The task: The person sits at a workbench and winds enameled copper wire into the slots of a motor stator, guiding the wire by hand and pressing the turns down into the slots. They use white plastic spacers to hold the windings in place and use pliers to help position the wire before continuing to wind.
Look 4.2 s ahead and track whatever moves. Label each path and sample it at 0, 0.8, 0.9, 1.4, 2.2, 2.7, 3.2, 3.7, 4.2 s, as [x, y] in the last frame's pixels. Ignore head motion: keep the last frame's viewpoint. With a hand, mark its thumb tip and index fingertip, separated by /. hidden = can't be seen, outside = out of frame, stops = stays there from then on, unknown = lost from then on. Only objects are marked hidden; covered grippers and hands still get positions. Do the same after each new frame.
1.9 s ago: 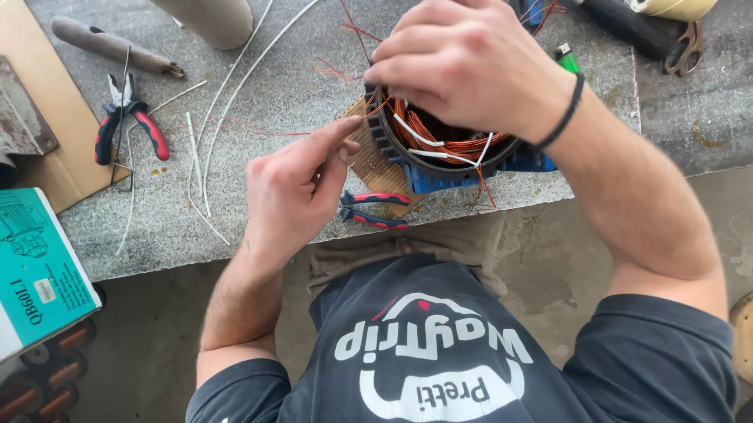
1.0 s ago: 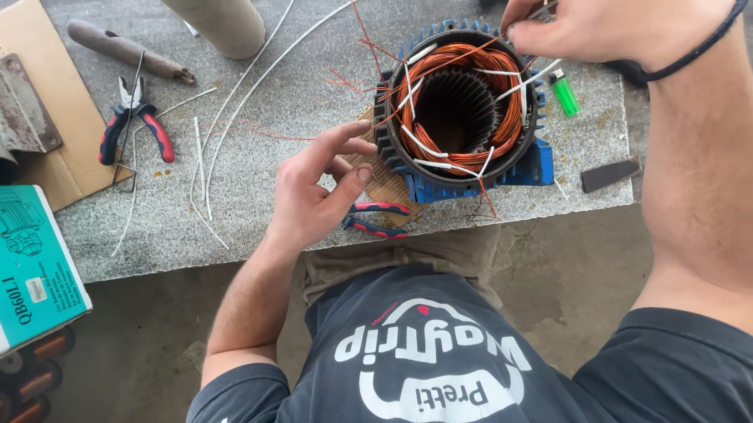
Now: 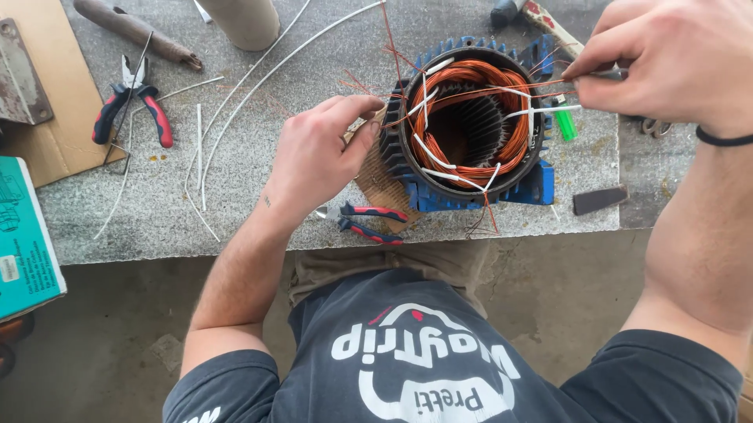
copper lead wire in long white sleeve: [548, 109] [558, 115] [555, 114] [555, 114] [532, 114] [515, 104] [473, 6] [511, 40] [503, 32]
bare copper lead wire strands: [394, 121] [391, 124] [392, 122] [394, 125] hidden hidden [406, 112] [411, 109] [438, 113]
left hand: [374, 122]/[378, 101] [376, 110]/[378, 97] [380, 105]/[381, 91] [395, 99]/[404, 81] [407, 98]/[412, 75] [399, 94]/[398, 87] [385, 97]/[387, 93] [370, 127]/[372, 124] [390, 151]/[396, 145]
right hand: [579, 84]/[576, 71] [582, 87]/[578, 66] [577, 85]/[572, 62] [572, 78]/[570, 57] [542, 79]/[537, 63] [474, 47]/[471, 38] [517, 54]/[526, 16] [544, 54]/[535, 21] [559, 48]/[541, 43]

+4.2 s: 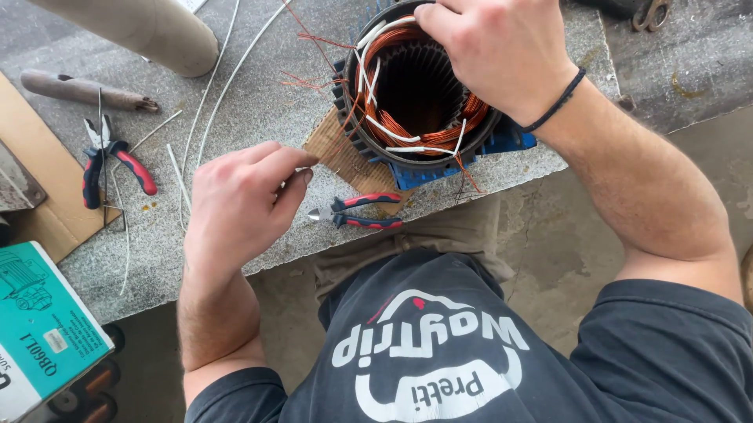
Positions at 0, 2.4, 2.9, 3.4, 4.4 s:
copper lead wire in long white sleeve: [394, 25] hidden hidden [425, 67] [415, 86]
bare copper lead wire strands: [335, 136] [282, 216] stops
right hand: [458, 26]/[438, 25] [511, 93]/[509, 95] [507, 98]/[501, 104] [463, 100]/[448, 89] [450, 120]/[425, 99]

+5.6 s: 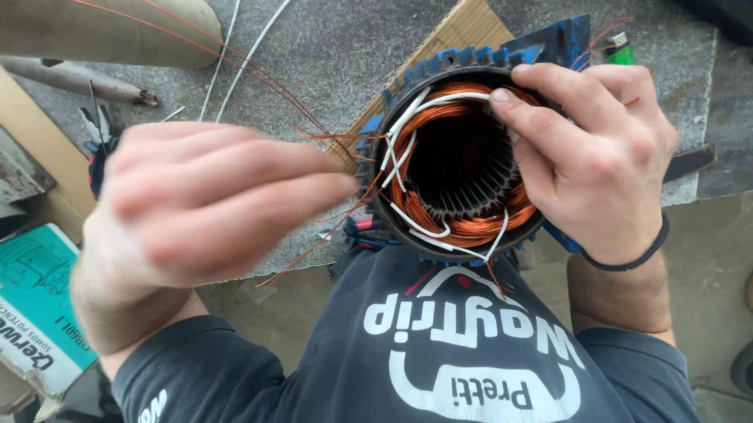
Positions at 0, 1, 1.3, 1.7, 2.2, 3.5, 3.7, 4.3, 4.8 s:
copper lead wire in long white sleeve: [447, 99] [472, 103] [478, 101] [484, 100] stops
bare copper lead wire strands: [329, 229] [329, 229] [329, 229] [358, 231] [364, 232] [373, 244] [378, 248] [374, 257] [371, 255]
left hand: [318, 186]/[336, 174] [361, 304]/[363, 263] [388, 243]/[360, 198] [429, 206]/[398, 147] [426, 195]/[406, 164] [433, 204]/[405, 194] [442, 213]/[409, 192] [444, 221]/[404, 201] [449, 222]/[400, 195]
right hand: [534, 130]/[505, 108] [552, 136]/[525, 113] [555, 135]/[529, 112] [558, 133]/[537, 111] [553, 132]/[533, 111] [553, 126]/[535, 103] stops

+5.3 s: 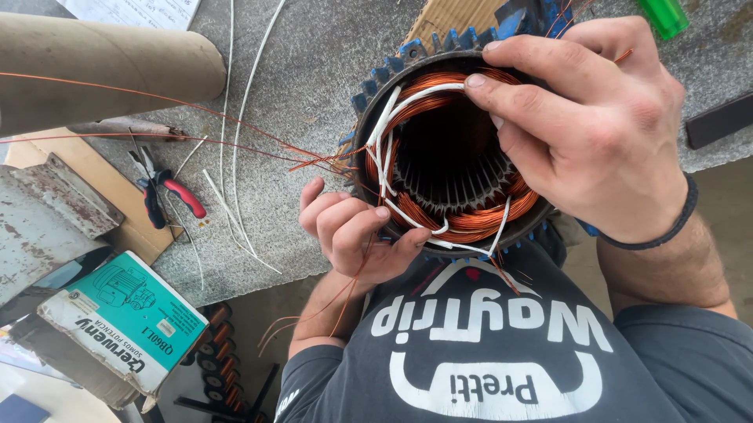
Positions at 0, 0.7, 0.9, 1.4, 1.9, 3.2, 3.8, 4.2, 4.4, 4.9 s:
copper lead wire in long white sleeve: [433, 90] [434, 86] [434, 86] [437, 87] [440, 90] [413, 112] [411, 110] [411, 101] [408, 104] [442, 74]
bare copper lead wire strands: [355, 276] [368, 267] [368, 264] [366, 269] [370, 265] [367, 267] [378, 266] [378, 247] [381, 246] [381, 241]
left hand: [431, 231]/[379, 215] [435, 228]/[383, 201] [435, 226]/[385, 201] [436, 218]/[384, 197] [435, 220]/[381, 189] [430, 220]/[368, 187] [439, 218]/[375, 188] [423, 208]/[382, 190] stops

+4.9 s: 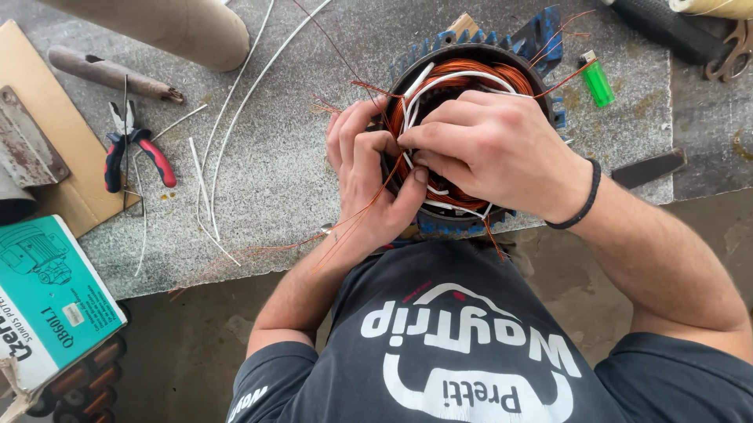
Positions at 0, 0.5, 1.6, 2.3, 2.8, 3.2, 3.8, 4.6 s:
copper lead wire in long white sleeve: [453, 75] [410, 92] [439, 74] [452, 71] [473, 31] stops
bare copper lead wire strands: [354, 219] [356, 216] [360, 212] [360, 208] [330, 177] [246, 190] stops
left hand: [419, 169]/[394, 145] [416, 168]/[392, 149] [415, 167]/[389, 146] [421, 175]/[389, 144] [391, 211]/[352, 155] [151, 282]/[138, 277] [176, 274]/[169, 272] [146, 243]/[143, 239]
right hand: [422, 159]/[412, 142] [407, 138]/[388, 105] [414, 138]/[385, 93] [436, 156]/[420, 130] [568, 196]/[573, 184] [568, 197]/[566, 186] [536, 195]/[536, 183] [514, 166]/[517, 158]

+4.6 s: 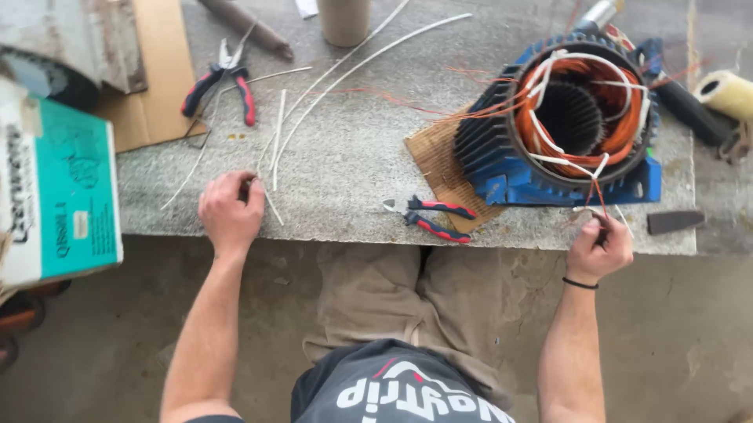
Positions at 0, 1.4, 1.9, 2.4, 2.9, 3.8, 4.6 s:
short white insulating sleeve: [279, 127] [292, 121] [312, 238] [305, 254] [334, 231] [350, 266] hidden
left hand: [255, 182]/[253, 179] [297, 145]/[293, 131] [305, 260]/[311, 260] [283, 268]/[284, 261] [300, 249]/[295, 241] [309, 280]/[319, 273] [416, 295]/[418, 297]
right hand: [599, 218]/[601, 213] [488, 319]/[485, 313] [412, 299]/[405, 293] [312, 231]/[305, 222] [311, 226]/[307, 222] [349, 260]/[342, 253] [420, 300]/[424, 288]

